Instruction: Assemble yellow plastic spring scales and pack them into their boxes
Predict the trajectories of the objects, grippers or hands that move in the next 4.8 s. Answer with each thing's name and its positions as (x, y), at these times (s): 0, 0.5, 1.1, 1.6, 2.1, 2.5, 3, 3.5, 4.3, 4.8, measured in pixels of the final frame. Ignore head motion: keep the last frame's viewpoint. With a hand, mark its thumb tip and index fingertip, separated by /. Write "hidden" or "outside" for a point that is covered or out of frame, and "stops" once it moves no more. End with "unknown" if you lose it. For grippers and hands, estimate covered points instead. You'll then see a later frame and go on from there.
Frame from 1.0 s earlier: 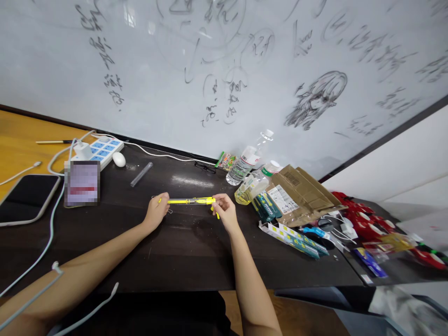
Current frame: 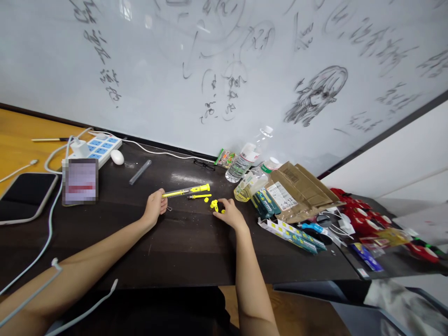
right hand: (218, 209)/(219, 201) (222, 204)/(221, 197) (216, 202)/(216, 198) (208, 204)/(204, 202) (216, 195)/(212, 192) (212, 198)/(211, 194) (212, 198)/(211, 192) (211, 198)/(211, 194) stops

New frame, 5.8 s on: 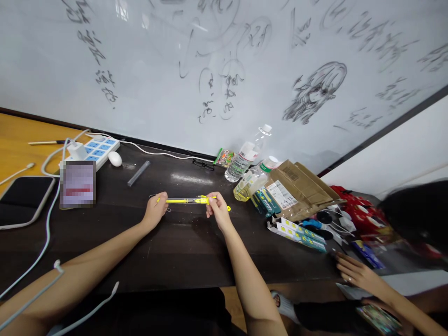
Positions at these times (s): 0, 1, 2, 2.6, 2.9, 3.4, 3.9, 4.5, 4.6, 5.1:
left hand: (168, 193)/(165, 202) (175, 199)/(169, 207) (166, 192)/(168, 200) (168, 193)/(169, 202) stops
right hand: (210, 198)/(209, 198) (210, 198)/(211, 199) (227, 196)/(228, 190) (222, 203)/(221, 200) (220, 203)/(219, 203) (213, 199)/(212, 197) (212, 199)/(212, 197) (212, 199)/(212, 201) stops

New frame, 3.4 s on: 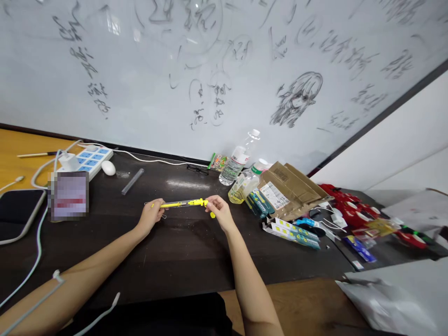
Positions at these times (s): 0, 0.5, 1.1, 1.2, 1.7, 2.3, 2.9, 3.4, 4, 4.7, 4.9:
right hand: (208, 204)/(207, 202) (207, 204)/(207, 202) (207, 204)/(207, 205) (207, 203)/(207, 206) (208, 203)/(208, 208) stops

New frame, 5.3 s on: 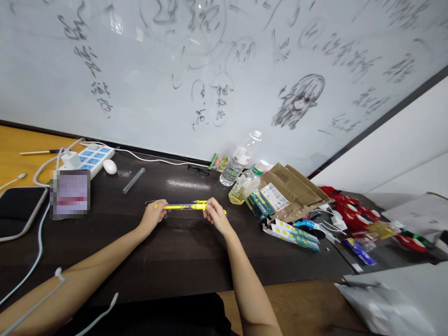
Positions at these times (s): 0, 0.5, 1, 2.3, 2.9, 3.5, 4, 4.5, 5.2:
yellow plastic spring scale: (182, 206) (183, 207) (182, 206) (185, 206) (189, 208) (192, 211) (189, 212) stops
left hand: (166, 202)/(167, 209) (166, 202)/(167, 208) (166, 202)/(167, 209) (173, 204)/(169, 212) (177, 208)/(173, 216) (181, 219)/(186, 211) (181, 222)/(185, 212) (184, 230)/(190, 213) (184, 237)/(190, 231)
right hand: (207, 204)/(208, 211) (207, 204)/(208, 212) (206, 204)/(207, 209) (206, 205)/(206, 204) (208, 205)/(206, 202) (204, 207)/(202, 204) (202, 204)/(199, 201) (202, 203)/(198, 202) (200, 204)/(196, 204)

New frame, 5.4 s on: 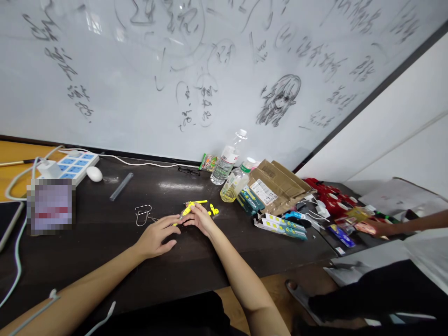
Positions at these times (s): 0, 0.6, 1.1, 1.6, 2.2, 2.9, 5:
yellow plastic spring scale: (181, 217) (178, 221) (180, 219) (180, 221) (181, 221) (182, 221) (170, 215)
left hand: (175, 240)/(180, 236) (176, 236)/(184, 222) (178, 231)/(184, 219) (178, 231)/(185, 218) (178, 232)/(185, 220) (180, 234)/(185, 217) (170, 217)/(170, 209)
right hand: (191, 206)/(188, 207) (191, 207)/(188, 206) (192, 206)/(189, 204) (196, 202)/(194, 206) (197, 203)/(196, 203) (195, 206)/(196, 207) (175, 213)/(168, 209)

